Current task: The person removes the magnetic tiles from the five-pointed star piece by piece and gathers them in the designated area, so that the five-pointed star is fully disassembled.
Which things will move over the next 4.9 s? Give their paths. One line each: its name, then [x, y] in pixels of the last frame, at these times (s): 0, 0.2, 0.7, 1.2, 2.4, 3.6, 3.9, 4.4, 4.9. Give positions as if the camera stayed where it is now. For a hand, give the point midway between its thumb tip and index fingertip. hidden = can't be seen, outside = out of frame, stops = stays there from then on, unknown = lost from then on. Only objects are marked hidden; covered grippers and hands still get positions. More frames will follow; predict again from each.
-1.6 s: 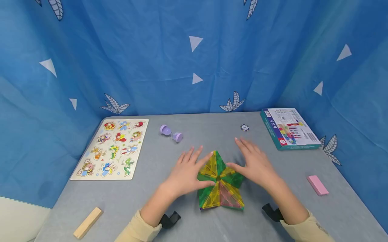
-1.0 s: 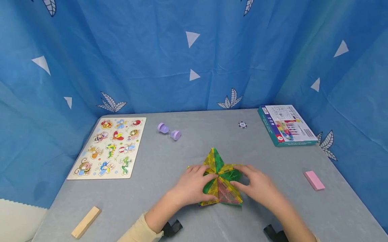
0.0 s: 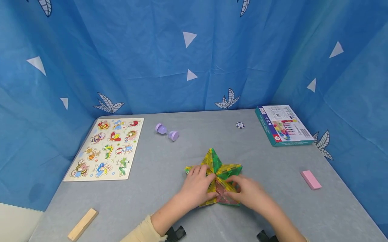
yellow triangular magnetic tile: [226, 185] [226, 186] [226, 186] [226, 187] [233, 188] [241, 178] [252, 144] [247, 136] [247, 139]
right hand: [224, 190] [222, 190] [221, 190] [222, 192] [229, 191] [239, 181] [251, 146] [246, 134] [248, 132]

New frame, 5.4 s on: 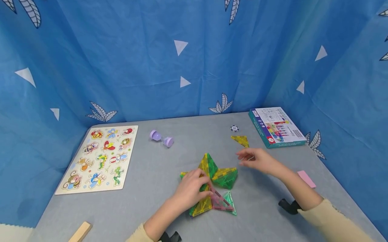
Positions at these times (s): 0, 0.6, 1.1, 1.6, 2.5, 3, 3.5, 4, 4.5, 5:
small green triangular magnetic tile: [229, 200] [231, 203] [235, 208] [250, 174] [213, 137] stops
pink triangular magnetic tile: [219, 202] [219, 202] [219, 202] [219, 202] [219, 202] [219, 202] [219, 201] [219, 201] [228, 202] [225, 152]
right hand: [238, 161] [226, 210] [236, 212] [249, 176] [215, 139] [220, 142] [222, 202] [222, 208] [234, 210] [230, 157]

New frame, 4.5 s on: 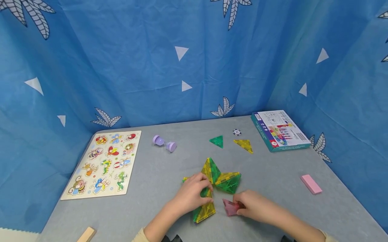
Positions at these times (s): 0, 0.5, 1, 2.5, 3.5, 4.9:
pink triangular magnetic tile: [231, 207] [226, 156] [197, 138] [195, 144] stops
yellow triangular magnetic tile: [207, 210] [207, 210] [207, 210] [207, 210] [206, 211] [215, 203]
right hand: [237, 214] [231, 161] [199, 136] [208, 141] [211, 210] [221, 204]

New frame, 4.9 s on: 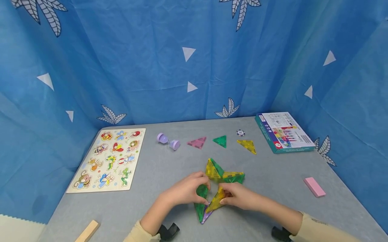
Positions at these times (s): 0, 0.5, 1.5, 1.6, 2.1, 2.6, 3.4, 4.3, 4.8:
yellow triangular magnetic tile: [216, 201] [228, 198] [269, 162] stops
purple triangular magnetic tile: [206, 216] [206, 216] [206, 216] [206, 216] [206, 216] [209, 208] [208, 209] [214, 215] [238, 162]
right hand: [223, 203] [234, 199] [274, 164] [275, 163] [256, 163] [209, 204] [197, 213] [211, 222] [234, 167]

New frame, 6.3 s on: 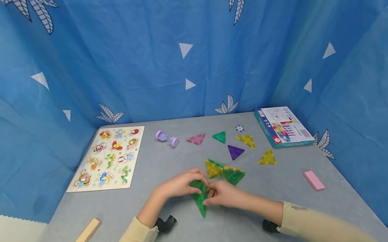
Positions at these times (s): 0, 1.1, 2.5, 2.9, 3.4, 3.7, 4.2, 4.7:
green triangular magnetic tile: [201, 198] [211, 192] [192, 155] stops
green triangular magnetic tile: hidden [195, 196] [196, 194] [196, 194] [197, 193] [198, 193] [203, 194] [209, 181]
right hand: [203, 202] [212, 194] [189, 154] [189, 148] [209, 182] [205, 188] [207, 191] [216, 178]

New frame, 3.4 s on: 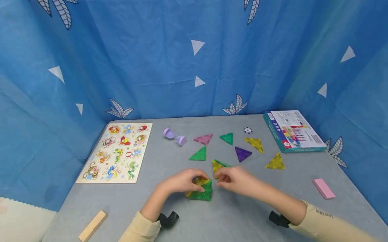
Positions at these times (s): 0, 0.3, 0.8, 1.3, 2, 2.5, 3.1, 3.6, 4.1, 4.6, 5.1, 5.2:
green triangular magnetic tile: [203, 194] [204, 193] [209, 194] [217, 182] [169, 151] [170, 155] stops
yellow triangular magnetic tile: [201, 182] [201, 181] [202, 183] [202, 183] [203, 185] [203, 185] [202, 184] [201, 184] [201, 182] [198, 162] stops
small yellow triangular magnetic tile: hidden hidden [197, 198] [202, 197] [202, 197] [203, 197] [200, 196] [200, 196] [200, 194] [210, 170] [217, 168] [220, 167]
left hand: [207, 188] [208, 187] [207, 189] [208, 190] [209, 190] [209, 190] [208, 190] [207, 190] [206, 187] [194, 158] [192, 166] [190, 165]
right hand: [215, 183] [211, 189] [212, 192] [222, 179] [173, 145] [175, 147] [198, 166] [207, 195] [202, 194] [210, 175] [224, 168] [230, 166]

